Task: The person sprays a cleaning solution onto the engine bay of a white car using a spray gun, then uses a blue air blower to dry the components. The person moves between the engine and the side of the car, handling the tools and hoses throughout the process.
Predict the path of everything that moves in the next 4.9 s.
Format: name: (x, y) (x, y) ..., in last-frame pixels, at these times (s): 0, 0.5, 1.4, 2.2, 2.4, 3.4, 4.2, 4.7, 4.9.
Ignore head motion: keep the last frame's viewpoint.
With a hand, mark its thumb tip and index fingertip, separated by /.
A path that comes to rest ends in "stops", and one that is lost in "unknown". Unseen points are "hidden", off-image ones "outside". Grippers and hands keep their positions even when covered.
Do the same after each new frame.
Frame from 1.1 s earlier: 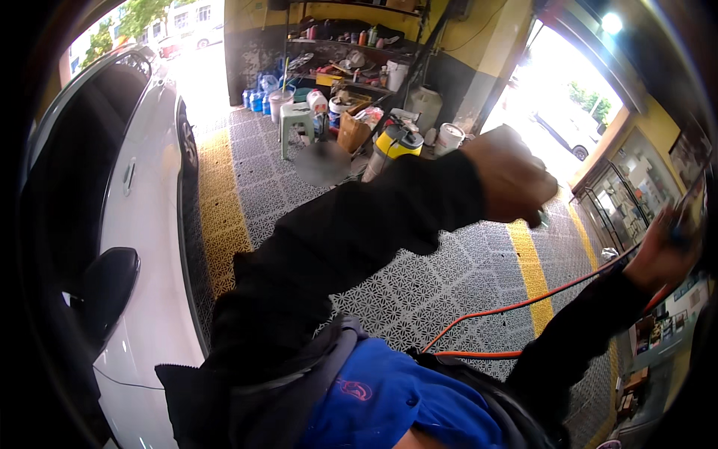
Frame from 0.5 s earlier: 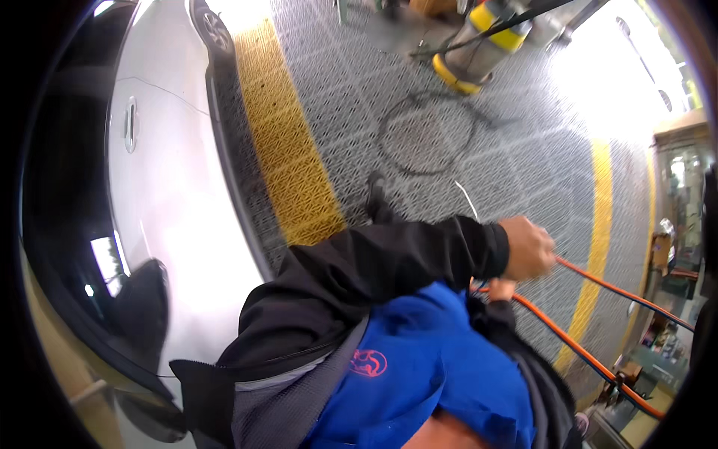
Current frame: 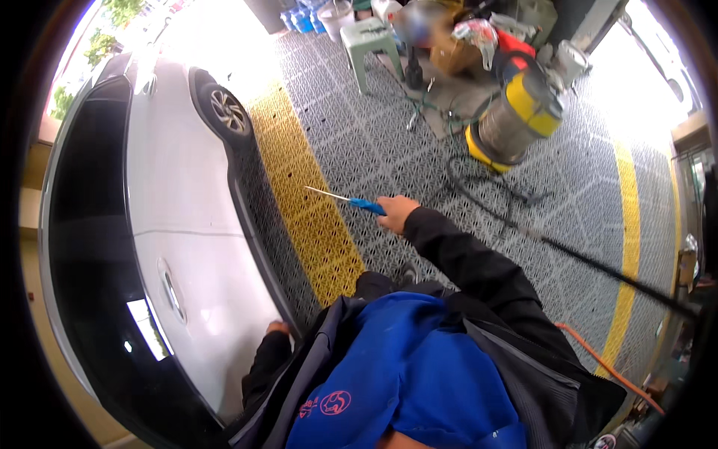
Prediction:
blue air blow gun: (363, 205) (386, 89) (359, 23) (349, 24) (349, 24) hidden hidden hidden hidden
left hand: (294, 325)/(291, 328) (326, 204)/(324, 209) (254, 69)/(252, 73) (329, 33)/(327, 32) (329, 44)/(327, 43) (445, 210)/(442, 213) (481, 361)/(482, 354) (507, 435)/(507, 432) outside/(491, 447)
right hand: (383, 220)/(388, 214) (402, 103)/(408, 112) (360, 41)/(365, 45) (313, 85)/(307, 89) (289, 122)/(283, 123) (294, 225)/(292, 228) (366, 408)/(364, 404) (408, 435)/(405, 432) outside

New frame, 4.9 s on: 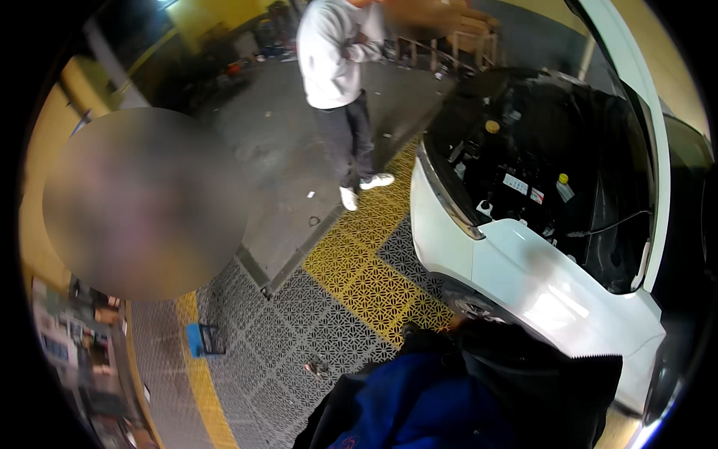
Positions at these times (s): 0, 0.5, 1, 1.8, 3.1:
left hand: (341, 391)/(340, 390) (291, 293)/(293, 292) (293, 197)/(291, 201) (363, 115)/(356, 117) (505, 87)/(507, 87)
right hand: (447, 337)/(453, 335) (394, 248)/(399, 249) (367, 197)/(370, 199) (404, 102)/(405, 110) (489, 128)/(488, 132)

